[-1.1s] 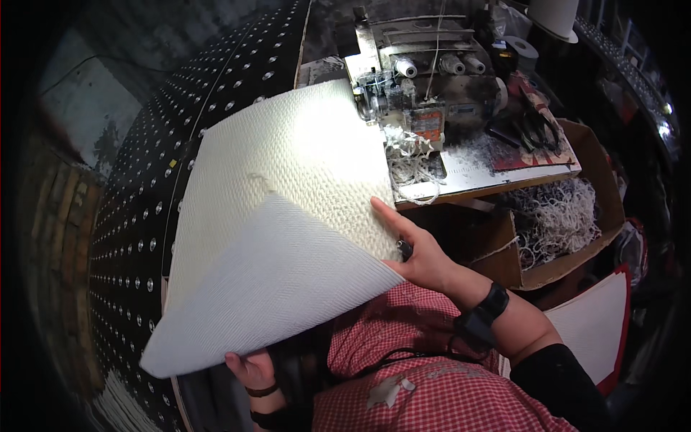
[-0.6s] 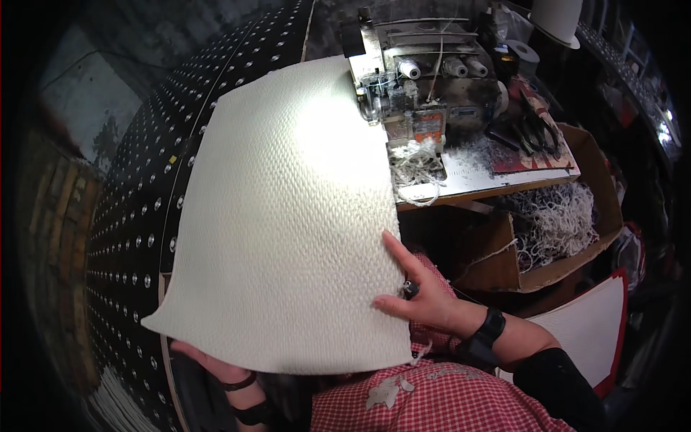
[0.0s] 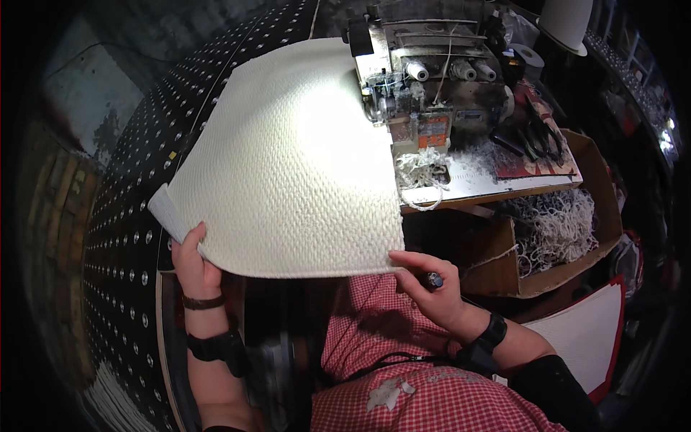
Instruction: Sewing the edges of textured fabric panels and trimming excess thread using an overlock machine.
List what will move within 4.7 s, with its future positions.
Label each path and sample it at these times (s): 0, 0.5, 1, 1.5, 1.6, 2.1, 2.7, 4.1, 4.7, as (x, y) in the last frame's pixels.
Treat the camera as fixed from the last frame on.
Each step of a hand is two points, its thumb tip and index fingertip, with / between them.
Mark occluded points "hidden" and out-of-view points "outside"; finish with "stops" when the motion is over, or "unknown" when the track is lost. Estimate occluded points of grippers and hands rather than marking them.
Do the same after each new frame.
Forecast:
cream textured fabric panel: (294, 167) (296, 116) (295, 78) (276, 82) (276, 82) (267, 84) (282, 79) (227, 110) (384, 368)
small dark thread snips: (433, 281) (436, 267) (436, 263) (403, 251) (385, 237) (357, 165) (343, 148) (317, 149) (465, 354)
left hand: (202, 226)/(190, 207) (215, 155)/(211, 143) (225, 110)/(225, 109) (252, 144)/(248, 103) (300, 150)/(322, 113) (319, 132)/(331, 121) (316, 129)/(311, 125) (215, 158)/(213, 168) (121, 239)/(126, 190)
right hand: (398, 276)/(391, 253) (406, 258)/(396, 244) (408, 257)/(399, 246) (387, 258)/(385, 244) (384, 250)/(380, 235) (358, 143)/(332, 165) (346, 134)/(336, 154) (296, 157)/(318, 135) (451, 365)/(434, 351)

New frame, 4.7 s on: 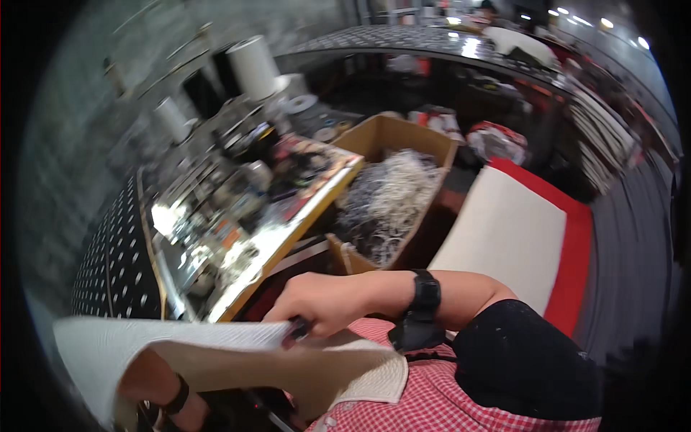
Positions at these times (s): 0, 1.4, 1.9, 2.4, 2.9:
cream textured fabric panel: (221, 351) (496, 261) (486, 240) stops
small dark thread snips: (298, 328) (558, 273) (421, 278) (397, 276) (260, 251)
left hand: (101, 358)/(94, 327) (340, 330)/(345, 316) (329, 338)/(331, 323) (247, 300)/(229, 288) (305, 285)/(299, 263)
right hand: (302, 342)/(264, 336) (550, 271)/(553, 276) (425, 281)/(423, 276) (392, 286)/(391, 279) (265, 256)/(266, 245)

